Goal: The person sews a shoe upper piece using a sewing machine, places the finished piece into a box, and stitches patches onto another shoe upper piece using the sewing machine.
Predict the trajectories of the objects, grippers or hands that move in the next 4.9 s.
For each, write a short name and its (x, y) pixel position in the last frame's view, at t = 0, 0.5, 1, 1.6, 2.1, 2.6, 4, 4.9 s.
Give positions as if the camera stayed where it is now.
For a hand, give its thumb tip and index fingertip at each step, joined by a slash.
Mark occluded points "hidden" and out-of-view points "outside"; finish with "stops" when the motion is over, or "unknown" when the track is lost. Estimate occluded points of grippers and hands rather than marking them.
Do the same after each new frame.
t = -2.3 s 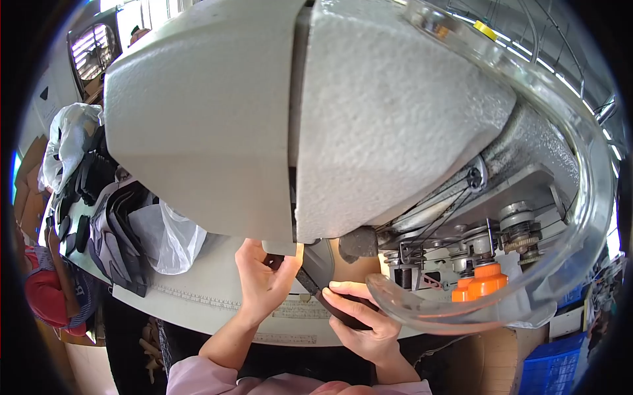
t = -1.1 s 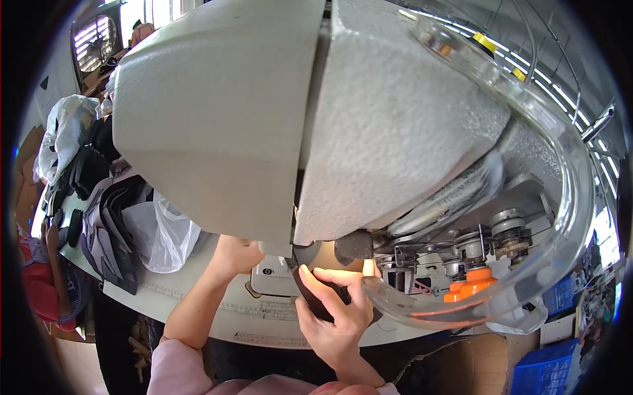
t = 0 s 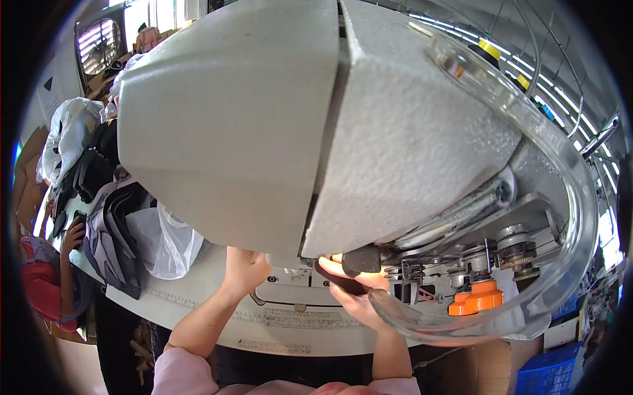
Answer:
first brown and black shoe upper: (334, 274) (330, 261) (325, 257) (207, 283) (299, 351) outside hidden hidden
second brown and black shoe upper: (117, 229) (117, 229) (117, 229) hidden hidden hidden (117, 217) (73, 328)
left hand: (272, 240)/(277, 234) (270, 236)/(274, 237) (238, 218)/(243, 215) (203, 299)/(198, 274) (247, 361)/(249, 335) outside/(331, 373) (111, 184)/(103, 178) (44, 267)/(56, 258)
right hand: (334, 286)/(334, 270) (334, 274)/(332, 259) (339, 273)/(335, 257) (264, 367)/(256, 352) outside outside (492, 360)/(498, 350) (246, 330)/(232, 315)

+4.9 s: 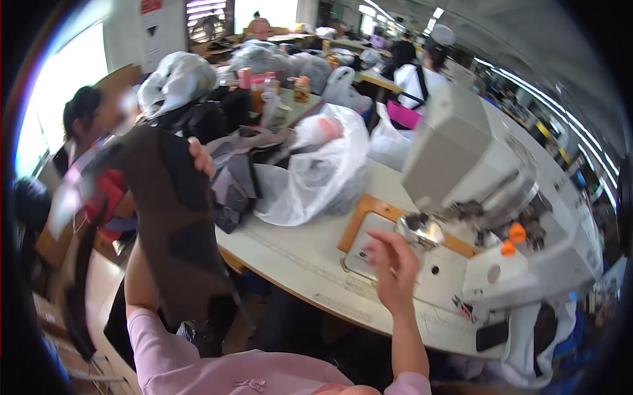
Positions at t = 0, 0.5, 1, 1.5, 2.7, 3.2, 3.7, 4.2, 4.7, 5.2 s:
second brown and black shoe upper: (168, 212) (362, 300) (390, 269) (374, 242) (374, 249) (395, 255) (417, 263) (428, 252) (420, 263) (430, 255)
black shoe patch: hidden hidden hidden hidden hidden (311, 141) (407, 248) stops
left hand: (176, 152)/(198, 151) (386, 279)/(381, 280) (344, 241)/(356, 233) (335, 197)/(340, 197) (349, 184)/(349, 188) (308, 142)/(308, 140) (390, 265)/(394, 245) (400, 269)/(416, 242) stops
right hand: (375, 246)/(371, 233) (376, 285)/(384, 266) (406, 276)/(415, 271) (428, 257)/(433, 263) (442, 236)/(441, 237) (438, 243)/(444, 242) (438, 251)/(439, 244) (431, 254)/(443, 245) (429, 257)/(426, 261) (441, 251)/(440, 253)

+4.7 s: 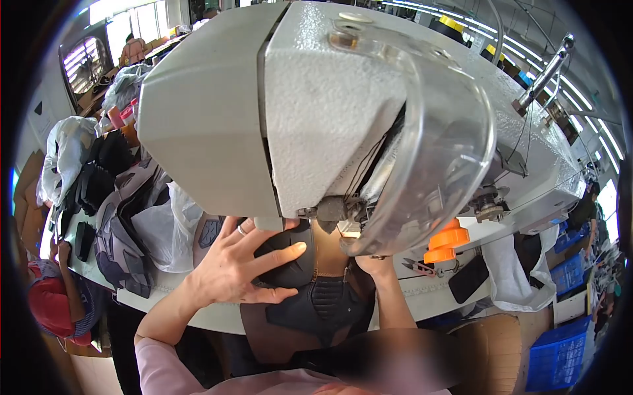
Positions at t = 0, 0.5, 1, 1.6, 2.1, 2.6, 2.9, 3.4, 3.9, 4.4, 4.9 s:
second brown and black shoe upper: (307, 286) (306, 287) (307, 286) (303, 286) (305, 285) (299, 285) (300, 284) (300, 278) (303, 282) (306, 277) (308, 272)
black shoe patch: (285, 261) (290, 258) (291, 257) (290, 255) (290, 255) (289, 254) (287, 252) (277, 253) (285, 250) (285, 244) (286, 240)
left hand: (289, 293)/(297, 254) (295, 286)/(300, 247) (297, 288)/(299, 248) (295, 280)/(301, 235) (296, 279)/(303, 237) (293, 282)/(301, 240) (289, 280)/(298, 239) (288, 275)/(290, 239) (289, 271)/(293, 238) (294, 269)/(296, 230) (293, 266)/(290, 223)
right hand: (349, 235)/(348, 239) (356, 230)/(356, 231) (353, 230)/(354, 227) (348, 231)/(352, 222) (345, 232)/(353, 224) (344, 231)/(352, 224) (345, 227)/(353, 221) (307, 322)/(300, 317) (316, 321)/(306, 314) (308, 318)/(300, 315) (318, 311)/(309, 315)

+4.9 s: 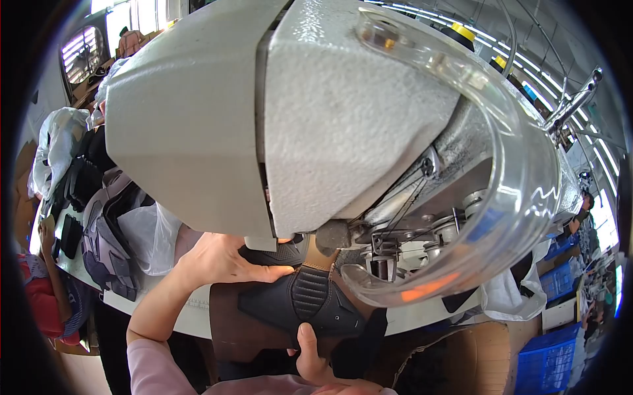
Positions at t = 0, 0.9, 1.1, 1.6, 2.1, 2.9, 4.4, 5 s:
black shoe patch: (277, 253) (276, 250) (275, 248) (288, 244) hidden hidden (265, 263) (266, 258)
left hand: (284, 279)/(282, 235) (280, 271)/(277, 220) (280, 268)/(286, 240) (269, 264)/(276, 229) (281, 259)/(274, 240) (284, 251)/(271, 232) (256, 260)/(237, 276) (253, 248)/(259, 235)
right hand: (308, 323)/(299, 326) (323, 310)/(316, 300) (322, 310)/(316, 301) (327, 306)/(321, 299) (336, 299)/(328, 297) (347, 285)/(336, 280) (381, 260)/(383, 246) (390, 273)/(379, 248)

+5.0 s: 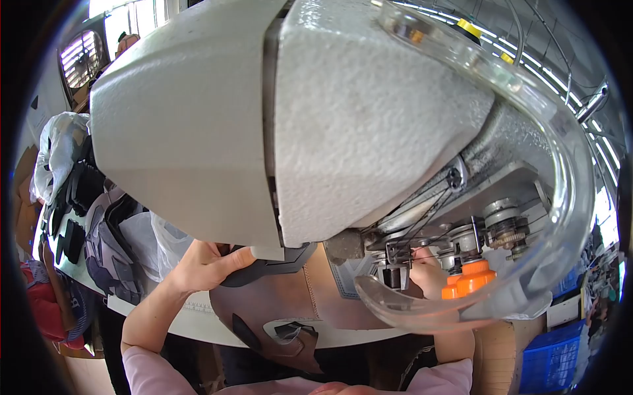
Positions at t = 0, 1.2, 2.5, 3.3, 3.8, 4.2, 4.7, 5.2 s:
second brown and black shoe upper: (305, 286) (315, 288) (307, 296) (306, 294) (307, 292) (307, 292) (312, 291) (333, 284)
black shoe patch: (272, 263) (279, 270) (273, 267) (277, 268) (276, 266) (276, 270) (282, 269) (297, 274)
left hand: (258, 253)/(264, 240) (270, 267)/(263, 291) (270, 264)/(260, 288) (274, 262)/(261, 285) (272, 257)/(261, 276) (273, 250)/(268, 265) (276, 255)/(261, 278) (292, 294)/(280, 297)
right hand: (399, 276)/(387, 250) (431, 243)/(429, 233) (340, 309)/(359, 277) (325, 305)/(349, 272) (321, 299)/(348, 266) (324, 289)/(337, 285) (336, 285)/(342, 284) (348, 287)/(360, 266)

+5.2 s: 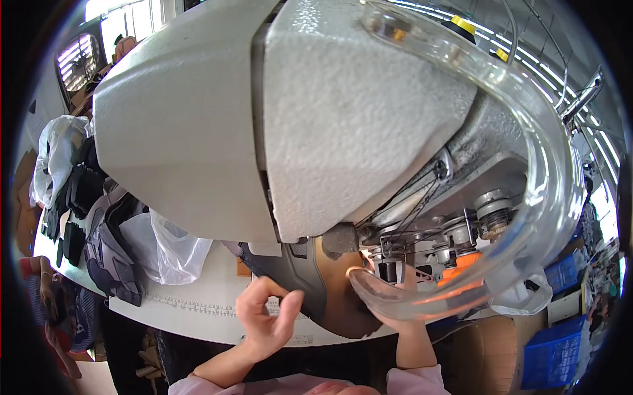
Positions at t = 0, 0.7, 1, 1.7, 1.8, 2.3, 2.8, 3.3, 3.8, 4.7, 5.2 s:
second brown and black shoe upper: (331, 281) (331, 282) (332, 277) (331, 275) (331, 273) (329, 271) (325, 271) (325, 270) (326, 272) (334, 264) (327, 251)
black shoe patch: (295, 272) (294, 274) (295, 275) (298, 269) (297, 267) (301, 265) (302, 259) (302, 256) (303, 257) hidden hidden
left hand: (290, 292)/(278, 295) (271, 246)/(269, 229) (273, 248)/(273, 231) (269, 236)/(274, 234) (267, 233)/(273, 232) (262, 226)/(267, 219) (258, 206)/(258, 195) (255, 194)/(254, 183) (253, 193)/(250, 181) (256, 215)/(251, 200) (256, 221)/(249, 205)
right hand: (347, 284)/(358, 263) (337, 331)/(330, 321) (338, 328)/(327, 323) (338, 319)/(325, 309) (337, 316)/(325, 306) (329, 312)/(318, 295) (317, 303)/(307, 287) (312, 295)/(303, 276) (315, 291)/(307, 271) (330, 273)/(322, 252) (340, 264)/(343, 244)

